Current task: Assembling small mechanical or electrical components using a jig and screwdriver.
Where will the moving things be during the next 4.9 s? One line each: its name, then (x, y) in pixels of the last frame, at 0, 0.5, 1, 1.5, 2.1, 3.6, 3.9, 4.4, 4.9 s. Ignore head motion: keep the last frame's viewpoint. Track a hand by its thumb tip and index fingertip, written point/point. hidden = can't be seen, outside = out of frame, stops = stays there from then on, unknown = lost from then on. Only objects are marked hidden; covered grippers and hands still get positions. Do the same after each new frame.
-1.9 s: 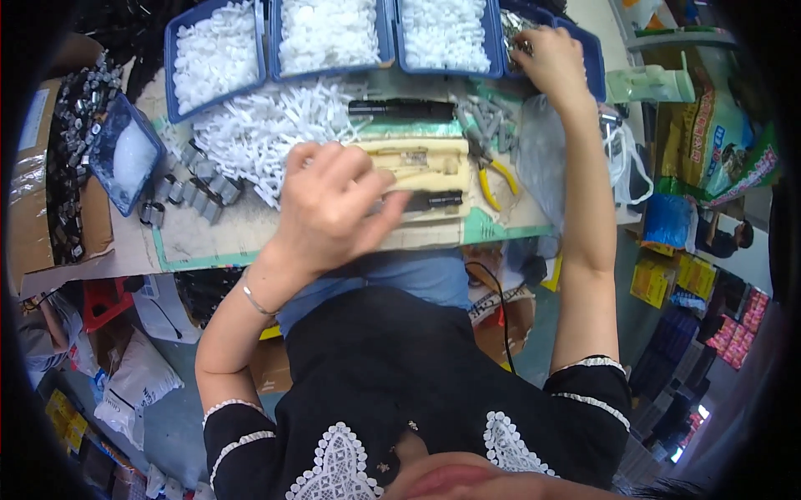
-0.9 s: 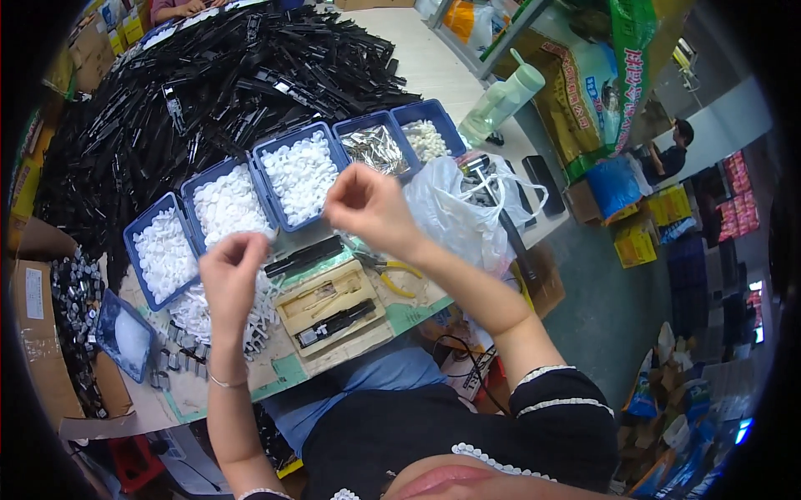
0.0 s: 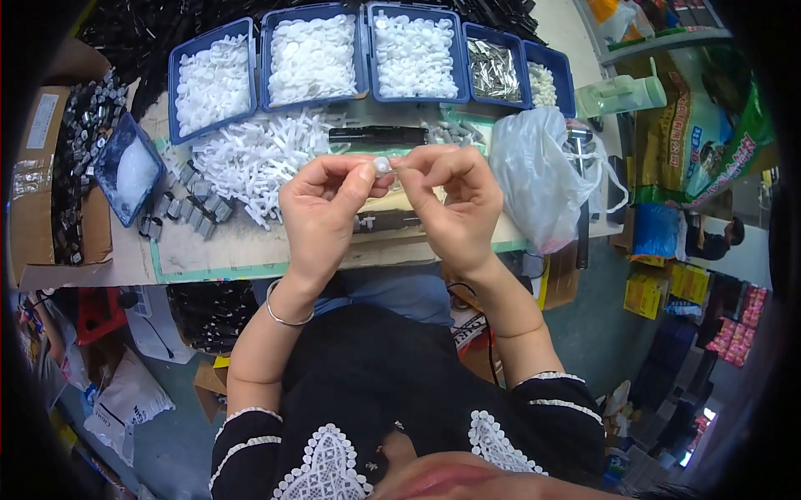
small white plastic gear: (382, 165) (387, 180) (378, 258) (373, 225) (372, 223) (372, 223) (372, 223) hidden hidden
small white plastic gear: hidden hidden hidden hidden hidden (218, 101) (300, 121) (379, 186) hidden
left hand: (364, 166)/(371, 163) (376, 191)/(377, 181) (369, 278)/(374, 265) (381, 265)/(383, 238) (364, 236)/(354, 229) (231, 86)/(233, 77) (288, 127)/(296, 114) (357, 188)/(375, 172) (378, 212)/(373, 179)
right hand: (403, 179)/(424, 183) (397, 192)/(413, 196) (394, 267)/(391, 256) (394, 236)/(393, 227) (498, 72)/(502, 61) (494, 68)/(490, 71) (490, 60)/(493, 55) (394, 194)/(416, 193) (395, 216)/(399, 209)

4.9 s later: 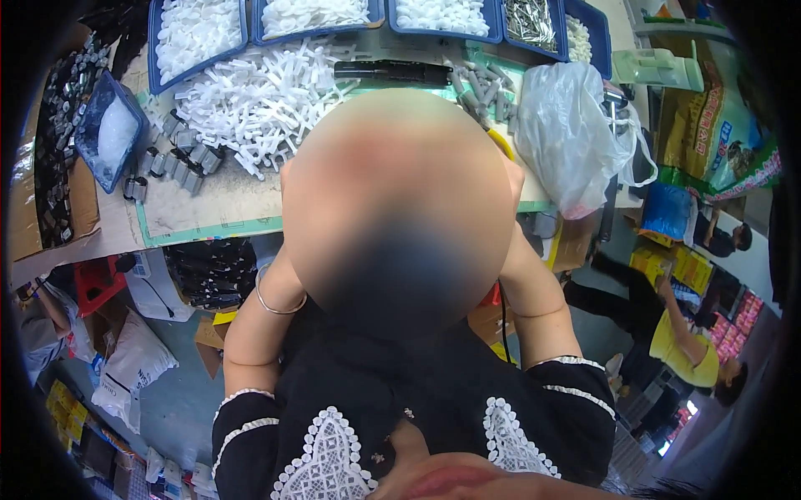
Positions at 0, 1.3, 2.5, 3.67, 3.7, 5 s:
gray plastic tube: hidden hidden (486, 72) (453, 85) (451, 87) (427, 98)
left hand: (391, 157)/(386, 118) (392, 211)/(402, 182) (277, 164)/(274, 142) (275, 105)/(280, 88) (276, 115)/(282, 96) (128, 134)/(134, 131)
right hand: (412, 162)/(419, 154) (426, 178)/(417, 161) (491, 82)/(490, 65) (455, 101)/(460, 79) (453, 104)/(457, 82) (430, 116)/(430, 85)

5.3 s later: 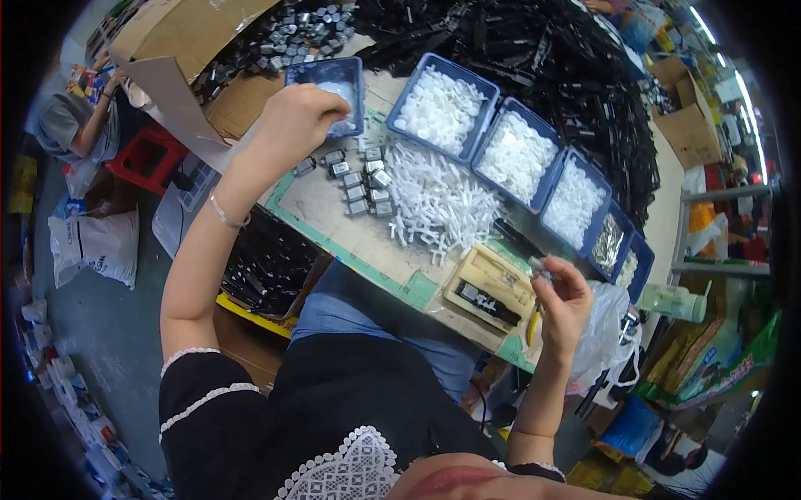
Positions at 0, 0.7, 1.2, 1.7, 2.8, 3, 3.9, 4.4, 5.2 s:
black plastic housing cover: hidden hidden hidden hidden hidden (473, 21) (536, 275) (517, 294) (498, 304)
mallet with yellow and black tips: (631, 317) (631, 317) (631, 317) (631, 317) (631, 317) (631, 317) (631, 317) (631, 317) (664, 342)
yellow-handled pliers: (532, 325) (532, 325) (532, 325) (532, 325) (546, 317) stops
white plastic plunger rod: (347, 121) (490, 255) (507, 300) (488, 305) (495, 304) (495, 304) (495, 304) (495, 304) hidden
gray plastic tube: (539, 267) (523, 271) (526, 312) (509, 316) (513, 315) (513, 315) (513, 315) (513, 315) hidden
left hand: (340, 121)/(344, 115) (467, 249)/(476, 240) (467, 295)/(484, 278) (461, 313)/(481, 302) (473, 41)/(460, 20) (472, 34)/(463, 20) (536, 259)/(537, 252) (477, 290)/(503, 283) (473, 300)/(491, 293)
right hand: (533, 283)/(544, 264) (508, 294)/(519, 264) (512, 331)/(525, 316) (497, 335)/(507, 321) (538, 318)/(548, 311) (534, 312)/(539, 306) (539, 297)/(547, 284) (582, 329)/(591, 311) (654, 344)/(649, 345)

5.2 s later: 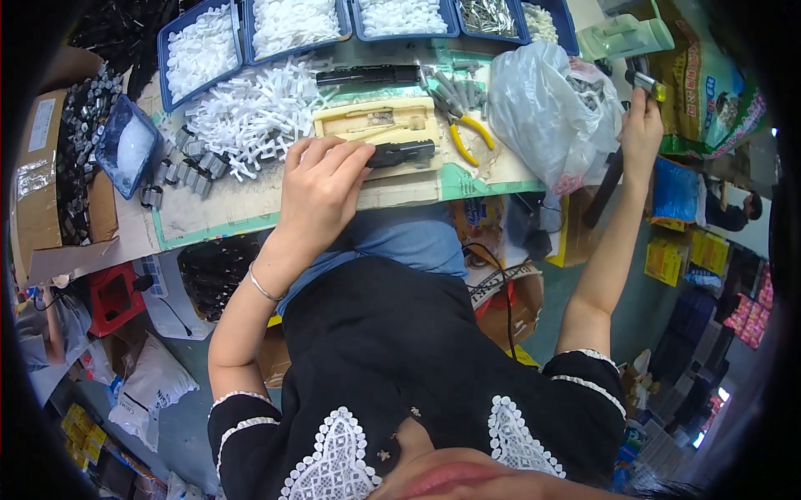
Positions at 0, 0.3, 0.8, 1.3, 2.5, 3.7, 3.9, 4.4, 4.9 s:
black plastic housing half: (386, 160) (386, 160) (386, 160) (386, 160) (386, 160) (386, 160) (386, 160) (381, 136) (351, 135)
black plastic housing cover: (386, 154) (393, 154) (394, 154) (397, 151) (376, 158) (381, 157) (381, 157) (382, 132) (347, 132)
mallet with yellow and black tips: (646, 82) (602, 105) (457, 134) (452, 138) (457, 113) (438, 65) (613, 65) (579, 69) (579, 69)
left hand: (362, 170)/(369, 150) (374, 174)/(380, 151) (376, 163)/(372, 163) (376, 165)/(373, 162) (385, 192)/(387, 167) (378, 214)/(384, 207) (368, 204)/(381, 187) (373, 154)/(366, 126) (349, 117)/(357, 94)
right hand: (634, 89)/(631, 94) (585, 122)/(580, 111) (465, 151)/(463, 136) (457, 157)/(459, 144) (460, 134)/(460, 131) (444, 95)/(446, 70) (613, 81)/(619, 78) (498, 143)/(511, 126) (451, 146)/(463, 149)

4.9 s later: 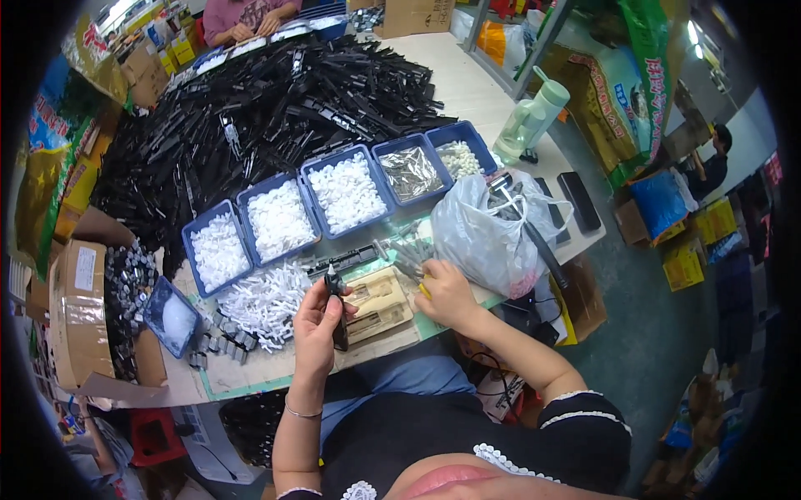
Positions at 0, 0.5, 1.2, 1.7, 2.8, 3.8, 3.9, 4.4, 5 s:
black plastic housing half: (337, 306) (344, 293) (346, 400) hidden hidden hidden hidden hidden hidden
black plastic housing cover: (334, 304) (343, 290) (345, 397) hidden hidden hidden hidden hidden hidden
black plastic housing half: (343, 260) (343, 260) (343, 260) (343, 260) (358, 307) (355, 315) (355, 320) (370, 319) (370, 319)
yellow-handled pliers: (422, 282) (390, 297) (395, 355) (414, 275) (427, 280) stops
small gray and chrome block: hidden hidden hidden (200, 355) (208, 358) (319, 316) (334, 323) stops
small gray and chrome block: hidden hidden hidden (191, 355) (207, 364) (286, 315) (269, 307) (267, 304) (265, 300)
left hand: (333, 294)/(335, 274) (351, 291)/(344, 275) (346, 397)/(355, 390) (327, 478)/(324, 472) (216, 350)/(201, 349) (307, 323)/(287, 303) (287, 308)/(275, 296) (280, 305)/(275, 295) (346, 341)/(341, 333)
right hand: (419, 290)/(430, 289) (389, 322)/(409, 318) (413, 362)/(426, 350) (415, 280)/(416, 266) (375, 322)/(365, 311) (336, 320)/(328, 309) (351, 321)/(339, 312) (341, 320)/(342, 315) (402, 167)/(405, 158)

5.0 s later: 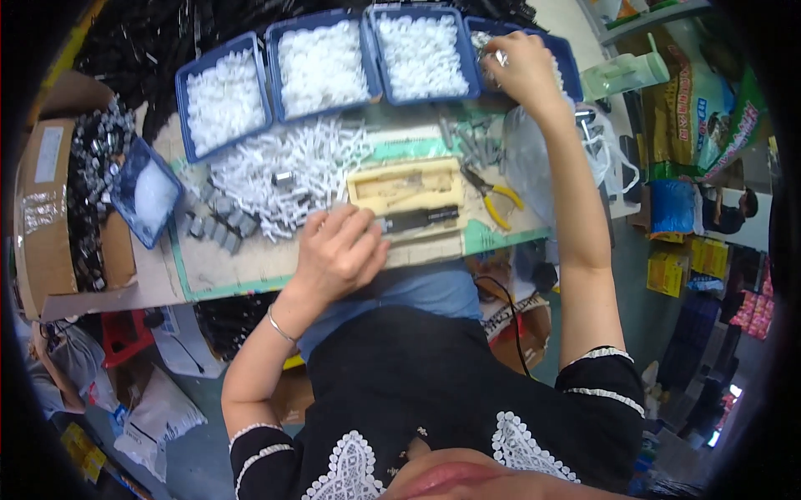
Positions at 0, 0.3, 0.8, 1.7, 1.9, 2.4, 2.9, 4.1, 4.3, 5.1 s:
small white plastic gear: hidden hidden hidden (448, 96) (432, 112) (426, 149) (409, 232) (398, 223) stops
thin metal pin: hidden hidden hidden (458, 98) (448, 111) (435, 146) hidden hidden hidden hidden
left hand: (378, 243)/(376, 233) (419, 126)/(414, 115) (426, 71)/(418, 67) (443, 90)/(439, 84) (419, 116)/(421, 103) (411, 155)/(416, 138) (407, 259)/(411, 253) (405, 242)/(397, 235) (334, 126)/(328, 115) (309, 53)/(310, 53)
right hand: (489, 58)/(493, 51) (484, 57)/(487, 59) (487, 68)/(486, 65) (460, 95)/(476, 102) (460, 111)/(482, 119) (442, 152)/(463, 163) (423, 235)/(426, 226) (493, 62)/(498, 55) (488, 62)/(492, 62) (496, 55)/(491, 53)

